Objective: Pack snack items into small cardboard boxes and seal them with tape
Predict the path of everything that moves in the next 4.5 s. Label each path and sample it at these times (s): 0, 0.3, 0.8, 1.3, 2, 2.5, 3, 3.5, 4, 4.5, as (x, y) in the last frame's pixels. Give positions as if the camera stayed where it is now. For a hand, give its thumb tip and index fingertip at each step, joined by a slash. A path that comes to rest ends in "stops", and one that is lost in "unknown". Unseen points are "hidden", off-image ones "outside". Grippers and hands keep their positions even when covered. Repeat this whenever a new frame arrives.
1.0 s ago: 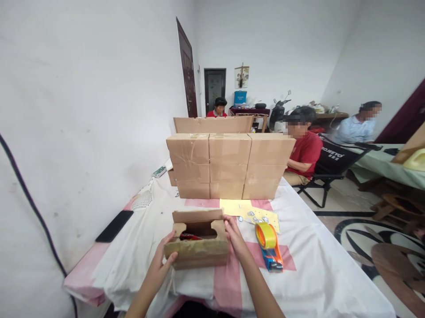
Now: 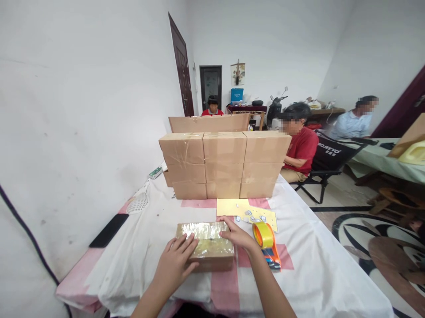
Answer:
orange and blue tape dispenser with yellow roll: (266, 245) (266, 245) (264, 249) (270, 257) (258, 262) (269, 275) (268, 261) (267, 251) stops
strip of clear tape: hidden hidden hidden hidden hidden hidden (207, 315) (220, 306) (223, 296) (213, 269)
left hand: (194, 260)/(199, 240) (195, 261)/(199, 239) (201, 258)/(202, 234) (202, 254)/(204, 240) (250, 292)/(254, 308) outside (210, 302)/(213, 309) (219, 285)/(224, 291) (221, 293)/(226, 292) (209, 284)/(210, 296)
right hand: (223, 236)/(217, 224) (237, 224)/(237, 214) (261, 242)/(261, 243) (270, 252)/(264, 242) (271, 259)/(261, 272) (295, 258)/(280, 262) unknown

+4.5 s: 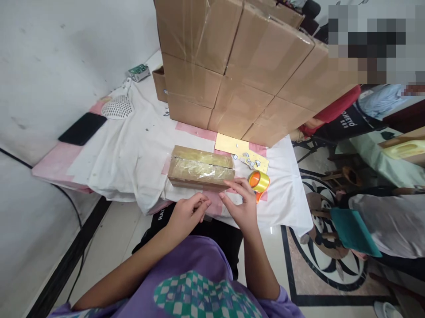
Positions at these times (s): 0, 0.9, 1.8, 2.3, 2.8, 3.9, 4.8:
strip of clear tape: (216, 193) (209, 162) hidden hidden hidden hidden hidden
small white sticker: hidden hidden hidden (239, 154) (236, 156) (228, 181) hidden
left hand: (209, 203)/(208, 210) (202, 187)/(202, 172) (194, 187)/(200, 177) (194, 186)/(197, 176) (193, 186)/(195, 176) (194, 184)/(188, 172) (192, 184)/(184, 173)
right hand: (221, 192)/(220, 185) (213, 153)/(214, 155) (218, 201)/(237, 167) (240, 156)/(238, 151) (241, 158)/(239, 154) (223, 196)/(224, 181) (220, 195)/(225, 177)

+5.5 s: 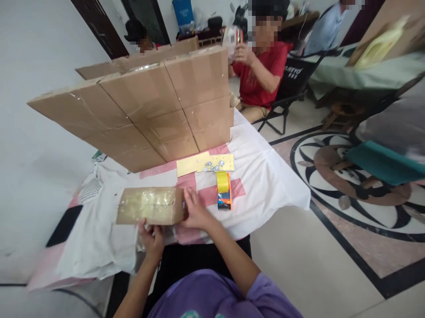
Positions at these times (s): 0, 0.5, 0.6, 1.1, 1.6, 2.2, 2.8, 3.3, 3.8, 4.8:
small taped cardboard box: (151, 206) (196, 167) (243, 147) (244, 128) stops
small cardboard box with notched flaps: hidden hidden hidden hidden hidden (73, 150) (66, 149) (8, 201) (129, 233) (154, 228)
left hand: (158, 223)/(144, 217) (181, 225)/(183, 214) (185, 222)/(186, 213) (185, 222)/(188, 213) (182, 220)/(186, 222) (94, 163)/(87, 159) (85, 152)/(82, 151) (28, 220)/(25, 227) (115, 232)/(121, 233) (117, 236)/(134, 213)
right hand: (179, 225)/(186, 187) (214, 200)/(249, 170) (241, 180)/(285, 162) (238, 145)/(263, 133) (171, 172)/(170, 171) (155, 185)/(154, 178) (156, 185)/(155, 178) (149, 188)/(150, 175) (165, 221)/(165, 194) (189, 241)/(187, 206)

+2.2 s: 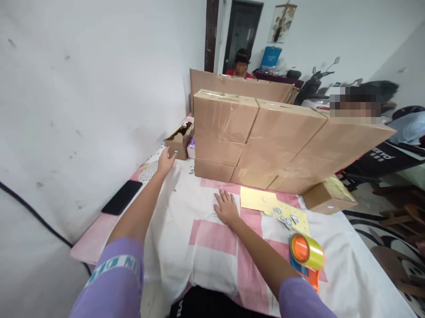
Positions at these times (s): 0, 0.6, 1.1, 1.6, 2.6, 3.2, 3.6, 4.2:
small cardboard box with notched flaps: (179, 141) (174, 138) (164, 185) (250, 282) (247, 273) (242, 267) (250, 275) (251, 274)
left hand: (176, 154)/(171, 147) (174, 141)/(171, 139) (138, 202)/(128, 205) (206, 266)/(204, 266) (189, 260)/(210, 240) (197, 258)/(194, 232) (197, 247)/(196, 222) (196, 223)/(198, 207)
right hand: (215, 204)/(215, 194) (215, 204)/(215, 194) (217, 209)/(219, 194) (298, 308)/(281, 255) outside/(282, 274) (290, 314)/(296, 274) outside/(301, 302) (280, 317)/(269, 290)

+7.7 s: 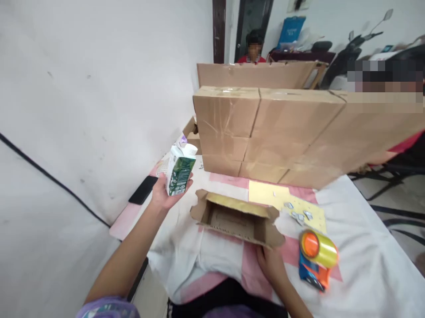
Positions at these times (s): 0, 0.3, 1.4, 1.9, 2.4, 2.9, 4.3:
small cardboard box with notched flaps: (236, 221) (237, 220) (228, 221) (227, 226) (227, 231) (227, 236) (235, 234)
green and white drink carton: (180, 170) (240, 231) (262, 236) (258, 231) (242, 233) (238, 230) (245, 233)
left hand: (164, 166)/(183, 164) (212, 204)/(220, 196) (238, 233)/(240, 211) (236, 227)/(240, 209) (224, 231)/(231, 220) (218, 229)/(226, 220) (216, 244)/(215, 223)
right hand: (258, 241)/(256, 238) (261, 246)/(255, 242) (250, 255)/(263, 211) unknown

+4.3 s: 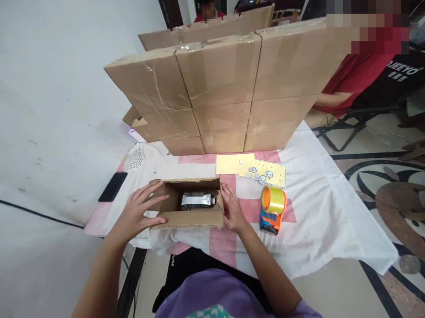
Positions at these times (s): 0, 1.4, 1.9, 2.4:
small cardboard box with notched flaps: (188, 204) (190, 203) (188, 206) (194, 197)
left hand: (168, 216)/(170, 199) (143, 210)/(171, 184) unknown
right hand: (218, 214)/(220, 191) (210, 217)/(213, 180) (210, 226)/(214, 187) (231, 214)/(239, 187)

